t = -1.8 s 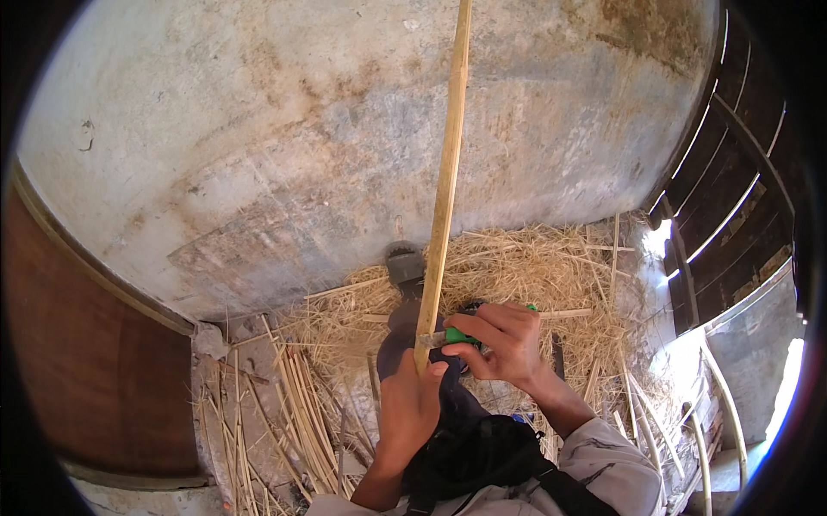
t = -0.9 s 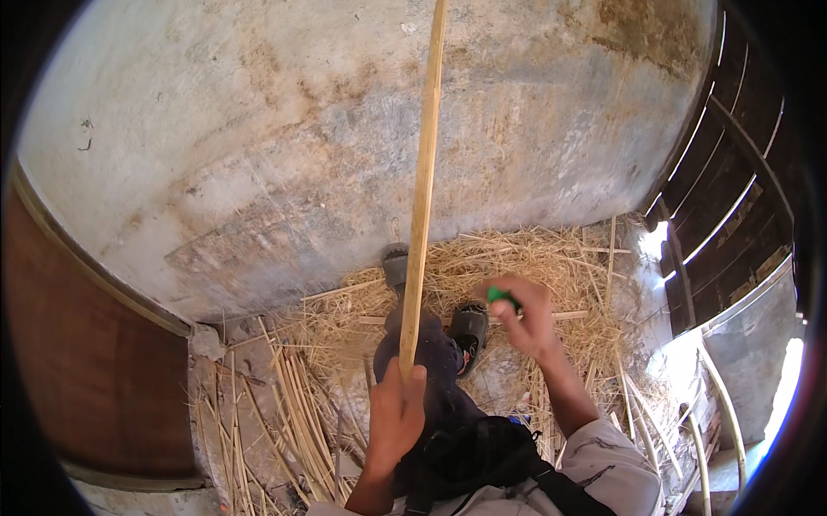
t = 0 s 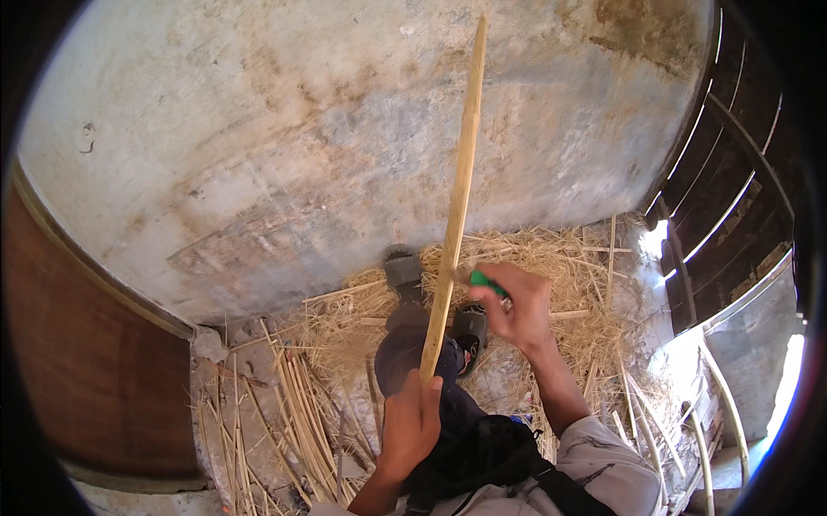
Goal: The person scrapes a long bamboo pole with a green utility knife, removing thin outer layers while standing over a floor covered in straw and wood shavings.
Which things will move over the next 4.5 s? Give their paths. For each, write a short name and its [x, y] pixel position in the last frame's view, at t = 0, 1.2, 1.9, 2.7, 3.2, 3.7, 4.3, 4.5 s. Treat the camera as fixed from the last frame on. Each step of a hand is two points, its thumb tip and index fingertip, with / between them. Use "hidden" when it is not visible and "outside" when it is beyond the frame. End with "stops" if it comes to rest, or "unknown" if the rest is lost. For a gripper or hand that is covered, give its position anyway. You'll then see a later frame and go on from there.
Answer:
long bamboo strip: [459, 206] [446, 196] [437, 198] [438, 214] [460, 203] [444, 201] [468, 214] [485, 210]
green utility knife: [486, 283] [457, 345] [456, 335] [515, 243] [460, 345] [454, 344] [509, 289] [477, 333]
right hand: [469, 290]/[475, 270] [444, 362]/[453, 337] [440, 350]/[449, 328] [504, 244]/[502, 243] [446, 362]/[451, 338] [449, 336]/[455, 318] [494, 295]/[494, 288] [458, 351]/[467, 326]

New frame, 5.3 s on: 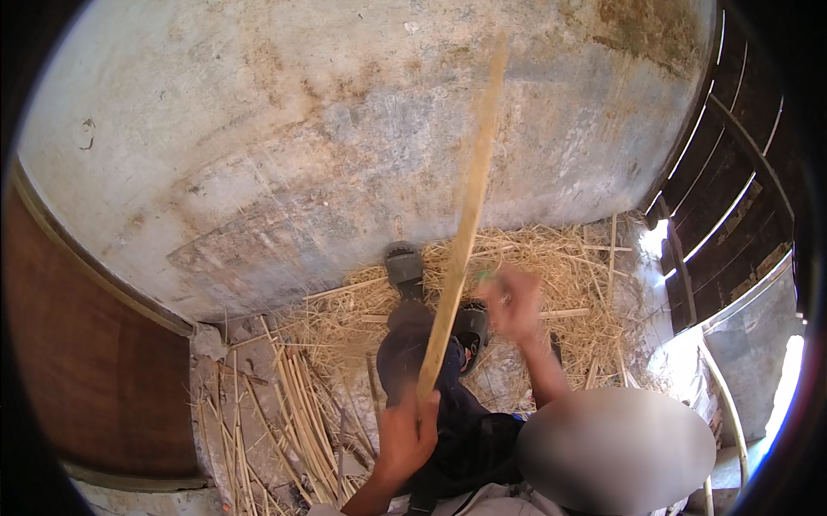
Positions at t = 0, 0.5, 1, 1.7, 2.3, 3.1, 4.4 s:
long bamboo strip: [468, 226] [449, 228] [488, 223] [464, 192] [455, 197] [462, 234] [478, 241]
green utility knife: [491, 281] [513, 262] [495, 294] [468, 337] [460, 330] [495, 246] [510, 253]
left hand: [436, 396]/[426, 404] [425, 388]/[422, 400] [437, 371]/[428, 363] [434, 363]/[433, 352] [426, 366]/[425, 356] [430, 392]/[432, 388] [424, 376]/[454, 384]
right hand: [476, 280]/[486, 265] [504, 255]/[487, 253] [457, 298]/[450, 280] [451, 352]/[451, 325] [446, 345]/[447, 318] [476, 244]/[481, 233] [483, 247]/[467, 242]

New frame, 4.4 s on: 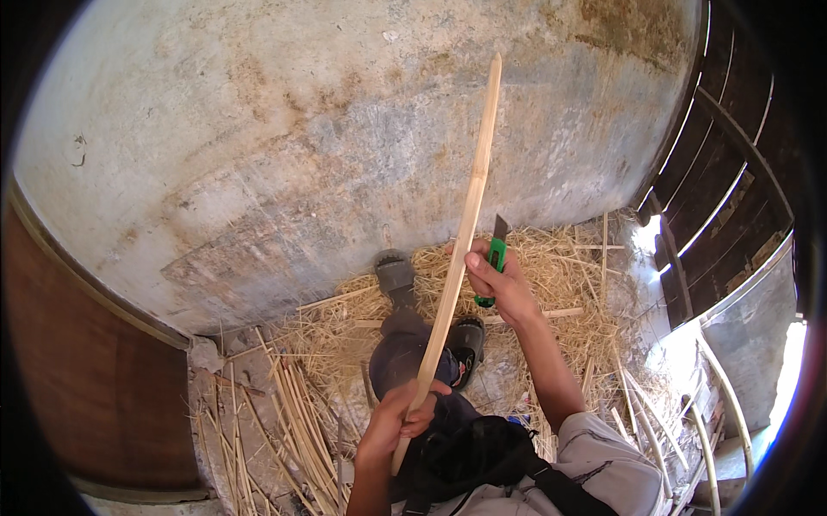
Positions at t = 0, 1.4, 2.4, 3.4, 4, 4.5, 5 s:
long bamboo strip: [463, 248] [423, 229] [422, 237] [429, 276] [374, 287] [456, 232] [479, 227]
green utility knife: [495, 258] [450, 341] [454, 318] [476, 228] [511, 225] [478, 276] [497, 267]
left hand: [415, 383]/[445, 390] [403, 368]/[427, 382] [402, 382]/[424, 399] [404, 405]/[421, 420] [372, 400]/[395, 405] [433, 372]/[423, 348] [429, 382]/[424, 366]
right hand: [467, 254]/[452, 249] [441, 355]/[444, 332] [440, 332]/[446, 309] [463, 228]/[467, 220] [508, 219]/[503, 225] [447, 279]/[434, 270] [479, 267]/[459, 260]

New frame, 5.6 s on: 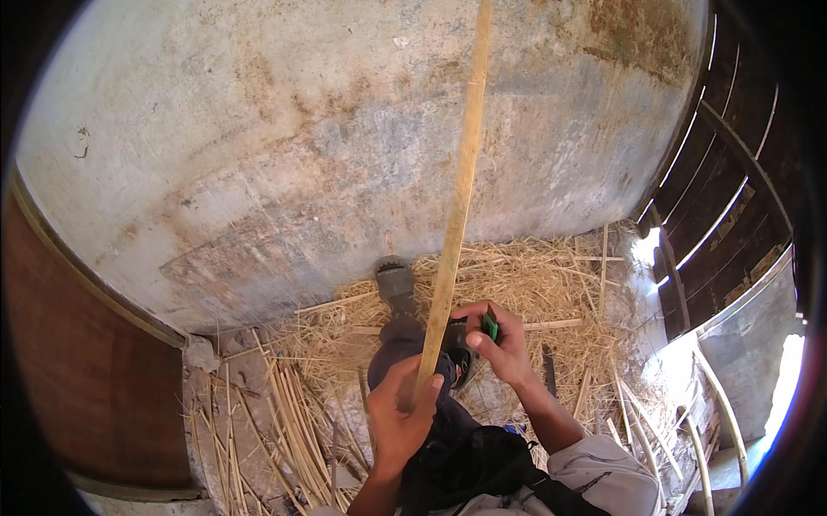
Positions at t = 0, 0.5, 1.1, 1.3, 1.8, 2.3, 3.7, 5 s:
long bamboo strip: [460, 206] [460, 200] [452, 200] [452, 199] [448, 198] [502, 210] [456, 205] [439, 219]
green utility knife: [490, 326] [490, 310] [475, 323] [472, 335] [468, 337] [526, 256] [463, 347] [458, 357]
left hand: [436, 379]/[424, 359] [443, 370]/[431, 352] [442, 368]/[417, 330] [440, 372]/[418, 332] [432, 377]/[418, 338] [455, 400]/[443, 369] [433, 359]/[441, 364] [439, 376]/[432, 378]
right hand: [465, 335]/[456, 317] [450, 324]/[450, 306] [464, 332]/[452, 313] [455, 348]/[450, 323] [443, 352]/[450, 319] [522, 260]/[503, 254] [447, 362]/[446, 329] [444, 375]/[453, 348]

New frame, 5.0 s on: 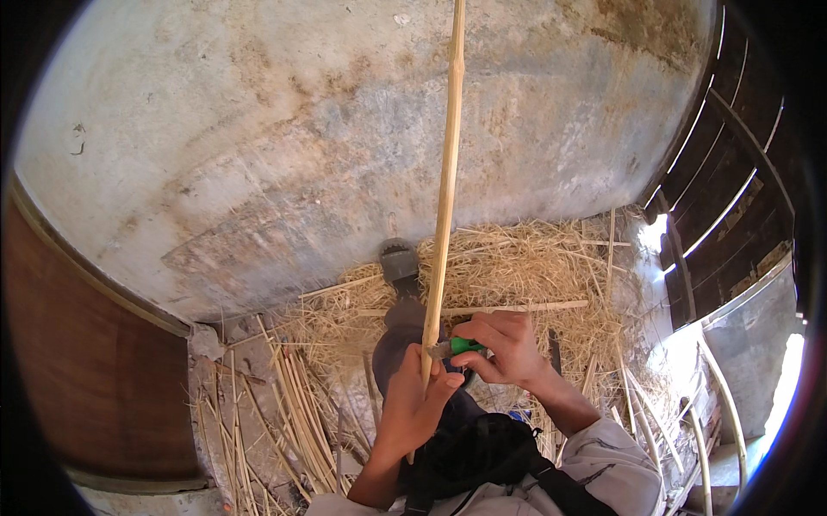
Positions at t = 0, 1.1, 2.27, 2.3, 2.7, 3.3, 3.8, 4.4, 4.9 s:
long bamboo strip: [446, 200] [483, 206] [530, 234] [539, 236] [456, 210] [481, 234] [467, 213] [452, 206] [445, 199]
green utility knife: [465, 344] [548, 210] [538, 247] [536, 231] [476, 346] [511, 260] [488, 306] [477, 334] [459, 348]
left hand: [445, 364]/[438, 367] [449, 389]/[430, 391] [460, 408]/[451, 407] [459, 407]/[451, 405] [429, 381]/[429, 389] [439, 399]/[438, 405] [436, 380]/[430, 380] [457, 372]/[435, 372] [455, 364]/[426, 372]
right hand: [450, 363]/[459, 335] [529, 212]/[529, 215] [515, 237]/[517, 242] [522, 234]/[520, 239] [460, 360]/[467, 335] [488, 267]/[493, 258] [464, 311]/[457, 300] [461, 350]/[463, 325] [446, 361]/[455, 339]

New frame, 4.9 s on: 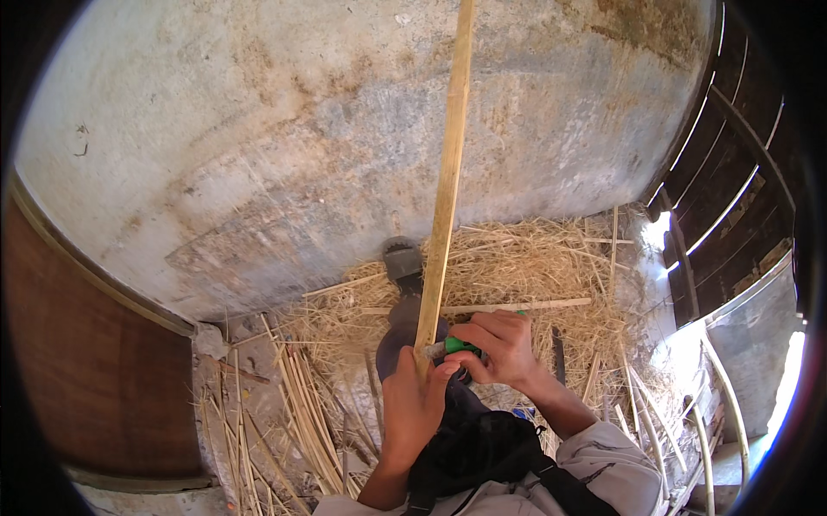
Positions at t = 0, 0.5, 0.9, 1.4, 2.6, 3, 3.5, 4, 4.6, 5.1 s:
long bamboo strip: [446, 196] [494, 231] [412, 203] [438, 196] [453, 218] [442, 215] [425, 225] [415, 246] [420, 238] [437, 234]
green utility knife: [460, 344] [548, 215] [466, 337] [456, 342] [453, 354] [450, 341] [451, 283] [553, 249] hidden hidden
dark-bladed machete: [558, 353] [558, 353] [558, 353] [558, 353] [558, 353] [558, 353] [558, 353] [558, 353] [554, 367] [553, 371]
left hand: [456, 360]/[428, 368] [462, 390]/[439, 395] [433, 376]/[425, 376] [449, 367]/[431, 369] [452, 377]/[444, 367] [449, 372]/[430, 368] [429, 376]/[414, 386] [408, 392]/[409, 405] [400, 386]/[404, 412] [410, 382]/[412, 407]
right hand: [448, 357]/[457, 335] [532, 219]/[529, 224] [452, 351]/[460, 327] [441, 356]/[452, 331] [440, 365]/[449, 343] [436, 356]/[446, 331] [436, 284]/[440, 267] [541, 248]/[548, 248] [553, 400]/[564, 403] [541, 415]/[552, 421]

